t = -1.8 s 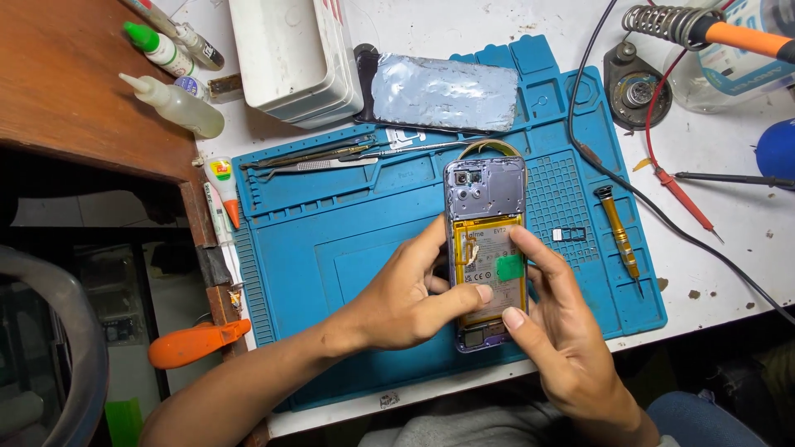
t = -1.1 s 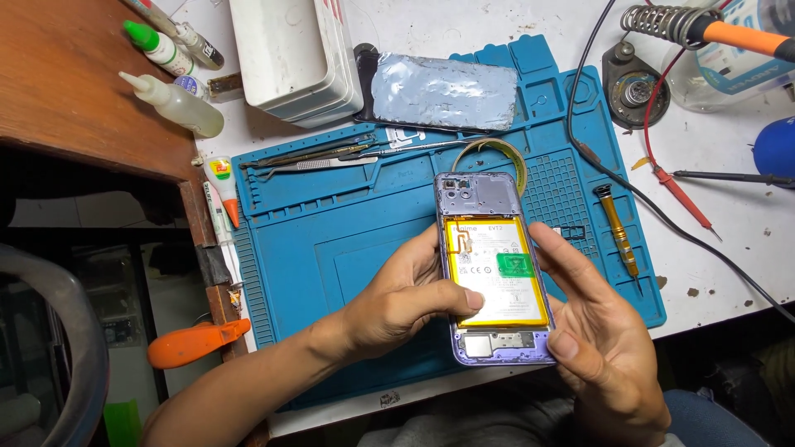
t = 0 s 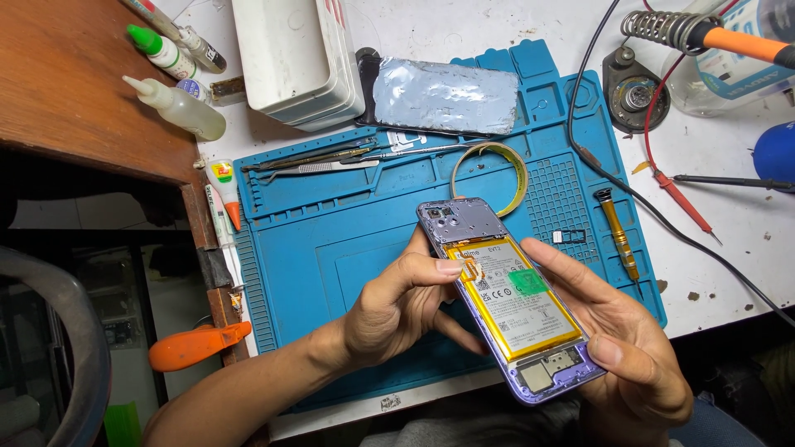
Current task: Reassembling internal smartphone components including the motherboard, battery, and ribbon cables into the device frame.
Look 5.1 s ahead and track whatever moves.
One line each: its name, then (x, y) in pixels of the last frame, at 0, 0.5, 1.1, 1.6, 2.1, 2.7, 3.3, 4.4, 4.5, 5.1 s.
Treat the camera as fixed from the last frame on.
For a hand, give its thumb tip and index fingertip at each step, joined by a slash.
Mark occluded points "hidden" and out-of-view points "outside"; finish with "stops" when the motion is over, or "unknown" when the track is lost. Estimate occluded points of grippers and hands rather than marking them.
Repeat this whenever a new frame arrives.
purple smartphone with back cover removed: (507, 294) (503, 300) (503, 303) (486, 299) (485, 298) (486, 290) (486, 276) (492, 278) (493, 281) (499, 272)
left hand: (453, 267)/(479, 210) (451, 262)/(478, 230) (447, 258)/(473, 211) (460, 242)/(472, 229) (461, 244)/(473, 241) (467, 251)/(480, 230) (478, 270)/(487, 213) (498, 292)/(505, 238) (499, 294)/(502, 237) (496, 275)/(469, 182)
right hand: (594, 348)/(528, 244) (585, 356)/(530, 247) (590, 361)/(530, 250) (549, 377)/(527, 258) (540, 370)/(527, 257) (510, 347)/(529, 247) (454, 329)/(498, 256) (466, 339)/(537, 244) (475, 345)/(531, 242) (528, 308)/(504, 249)

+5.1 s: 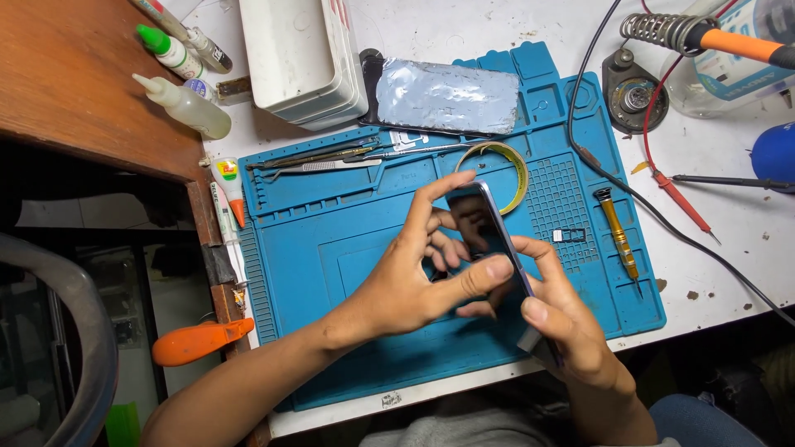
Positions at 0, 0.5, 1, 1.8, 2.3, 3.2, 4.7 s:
purple smartphone with back cover removed: (499, 267) (535, 274) (445, 218) (454, 220) (454, 220) (490, 259) (438, 223)
left hand: (497, 269)/(470, 179) (514, 306)/(453, 170) (482, 224)/(453, 200) (496, 240)/(435, 221) (495, 240)/(434, 223) (512, 312)/(466, 250) (451, 201)/(404, 186)
right hand: (528, 303)/(504, 246) (587, 262)/(544, 244) (478, 298)/(473, 264) (474, 298)/(476, 286) (475, 301)/(475, 290) (559, 239)/(543, 220) (485, 300)/(498, 265)

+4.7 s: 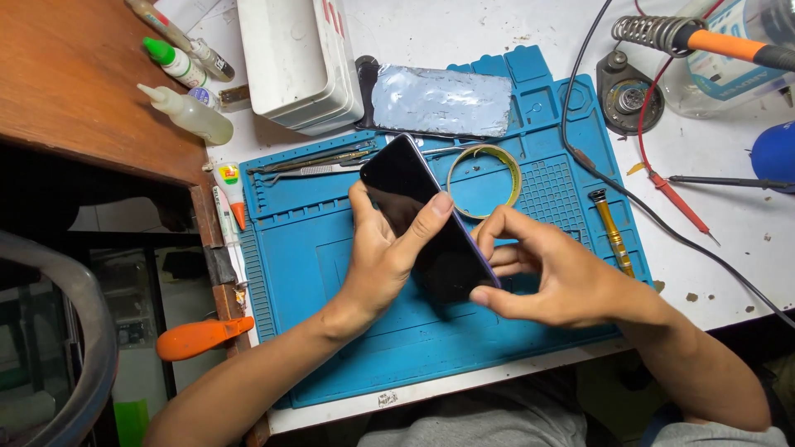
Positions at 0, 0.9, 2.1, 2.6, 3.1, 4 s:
purple smartphone with back cover removed: (430, 223) (433, 248) (447, 263) (449, 276) (452, 312) (455, 302)
left hand: (441, 202)/(398, 187) (472, 225)/(421, 183) (481, 286)/(451, 196) (478, 311)/(470, 218) (472, 350)/(506, 213) (483, 335)/(503, 202)
right hand: (476, 299)/(490, 265) (478, 270)/(471, 275) (508, 230)/(495, 224) (518, 249)/(500, 256) (522, 279)/(497, 287) (500, 237)/(492, 258)

